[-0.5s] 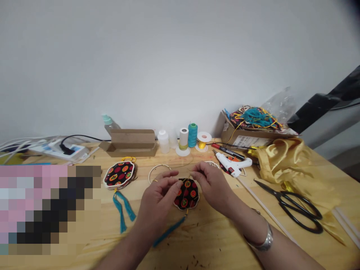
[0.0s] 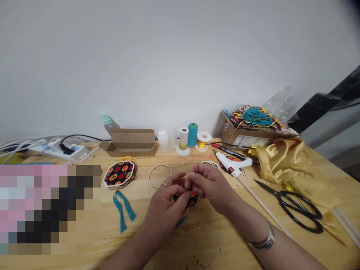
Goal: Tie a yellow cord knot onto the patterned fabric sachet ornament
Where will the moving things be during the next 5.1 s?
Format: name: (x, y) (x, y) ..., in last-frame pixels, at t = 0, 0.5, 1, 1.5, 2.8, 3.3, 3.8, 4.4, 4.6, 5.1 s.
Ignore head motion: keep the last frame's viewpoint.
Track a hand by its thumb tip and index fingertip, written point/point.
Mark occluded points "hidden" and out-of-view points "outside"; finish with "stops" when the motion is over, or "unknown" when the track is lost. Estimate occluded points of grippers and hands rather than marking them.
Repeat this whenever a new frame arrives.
thin yellow-gold cord: (190, 185) (186, 181) (185, 184) (185, 185) (182, 180) (180, 184) (185, 183) stops
left hand: (190, 193)/(195, 199) (187, 186)/(191, 182) (189, 188)/(192, 190) (188, 187)/(189, 190) (181, 181)/(180, 183) (184, 184)/(186, 187) (188, 184)/(190, 187) stops
right hand: (188, 174)/(191, 180) (186, 180)/(189, 187) (186, 183)/(188, 188) (186, 184)/(187, 187) (186, 180)/(186, 181) (179, 180)/(183, 183) (186, 179)/(187, 185) (186, 178)/(188, 187) (185, 181)/(186, 184) (188, 180)/(190, 186)

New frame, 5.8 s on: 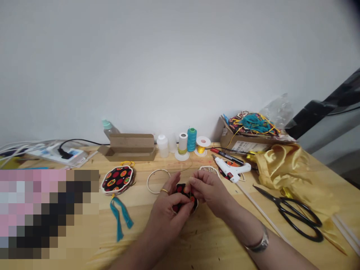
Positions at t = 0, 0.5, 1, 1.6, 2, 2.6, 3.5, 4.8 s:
thin yellow-gold cord: (190, 189) (184, 189) (183, 192) (181, 190) (183, 192) (182, 187) (182, 186) (186, 190)
left hand: (189, 201)/(194, 207) (188, 195)/(187, 184) (187, 196)/(190, 196) (184, 189)/(186, 198) (185, 192)/(186, 202) (182, 187)/(182, 190) (183, 187)/(183, 189) (188, 193)/(191, 197)
right hand: (188, 179)/(191, 187) (185, 188)/(188, 194) (185, 189)/(188, 196) (183, 188)/(185, 192) (183, 191)/(185, 193) (188, 187)/(189, 197) (186, 187)/(184, 187) (186, 187)/(188, 192)

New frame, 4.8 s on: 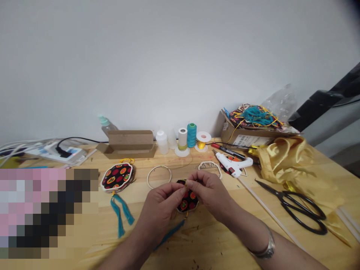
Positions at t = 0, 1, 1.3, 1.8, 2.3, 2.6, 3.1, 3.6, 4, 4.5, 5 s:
thin yellow-gold cord: (186, 185) (184, 186) (185, 186) (188, 182) (189, 188) (185, 185) (185, 187) (184, 186) (178, 187) (176, 188) (184, 186)
left hand: (188, 189)/(191, 193) (188, 187)/(190, 192) (188, 188)/(190, 192) (181, 190)/(186, 193) (190, 197)/(193, 202) (185, 188)/(189, 182) (187, 188)/(190, 193) (185, 187)/(187, 191) (179, 180)/(179, 184) (179, 180)/(178, 185) (188, 188)/(191, 193)
right hand: (186, 182)/(188, 187) (187, 186)/(187, 188) (187, 185)/(187, 190) (194, 176)/(194, 181) (187, 179)/(192, 185) (186, 185)/(189, 190) (186, 187)/(188, 190) (186, 184)/(185, 187) (184, 194)/(184, 201) (181, 201)/(182, 204) (182, 182)/(187, 188)

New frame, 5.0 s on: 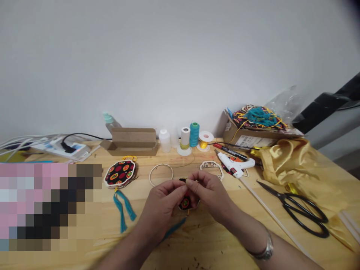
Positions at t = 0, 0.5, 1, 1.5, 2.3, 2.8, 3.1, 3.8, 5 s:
thin yellow-gold cord: (186, 184) (189, 184) (188, 183) (187, 185) (193, 185) (190, 185) (188, 185) (188, 188) (178, 186)
left hand: (190, 186)/(193, 191) (191, 186)/(193, 188) (191, 187)/(193, 190) (191, 187)/(193, 192) (194, 195)/(198, 201) (191, 190)/(193, 185) (190, 188)/(195, 189) (192, 191)/(195, 196) (180, 178)/(181, 183)
right hand: (185, 180)/(189, 186) (188, 180)/(193, 186) (187, 179)/(192, 186) (188, 185)/(190, 188) (194, 175)/(196, 179) (189, 181)/(194, 187) (190, 184)/(191, 188) (188, 187)/(191, 189) (186, 209)/(179, 206)

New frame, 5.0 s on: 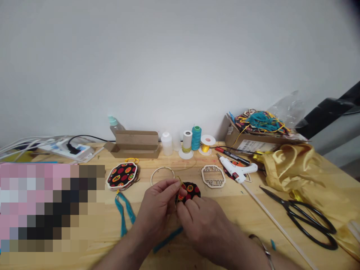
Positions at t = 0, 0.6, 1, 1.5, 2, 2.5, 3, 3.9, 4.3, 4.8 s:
thin yellow-gold cord: (180, 190) (186, 189) (190, 189) (190, 188) (189, 189) (191, 185) (193, 189) (189, 189) (189, 191) (186, 187)
left hand: (182, 182)/(183, 187) (193, 190)/(196, 194) (194, 191)/(196, 195) (193, 191)/(196, 197) (193, 191)/(195, 196) (185, 190)/(188, 196) (194, 199)/(195, 202) (193, 192)/(195, 197) (193, 192)/(195, 198) (187, 186)/(187, 188)
right hand: (188, 214)/(181, 211) (186, 187)/(189, 189) (189, 185)/(193, 190) (190, 183)/(194, 190) (191, 191)/(192, 193) (199, 180)/(199, 184) (193, 182)/(198, 186) (190, 190)/(192, 191) (190, 189)/(192, 191) (191, 189)/(191, 199)

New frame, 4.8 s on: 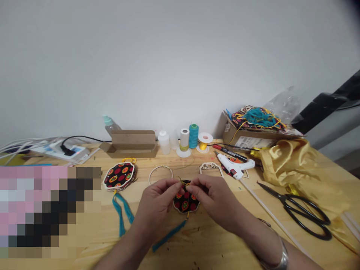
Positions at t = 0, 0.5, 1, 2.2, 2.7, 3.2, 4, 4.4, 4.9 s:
thin yellow-gold cord: (184, 184) (180, 190) (184, 188) (187, 187) (188, 182) (194, 189) (187, 186) stops
left hand: (184, 183)/(184, 185) (182, 183)/(181, 186) (191, 189)/(193, 193) (190, 188)/(193, 193) (183, 185)/(187, 185) (190, 199)/(196, 205) (189, 188)/(193, 188) (189, 189)/(193, 193) (188, 188)/(191, 192)
right hand: (189, 187)/(189, 196) (181, 222)/(184, 222) (183, 185)/(186, 187) (187, 185)/(191, 191) (193, 179)/(196, 186) (194, 175)/(197, 180) (188, 184)/(190, 189) (187, 185)/(191, 188) (186, 182)/(189, 189)

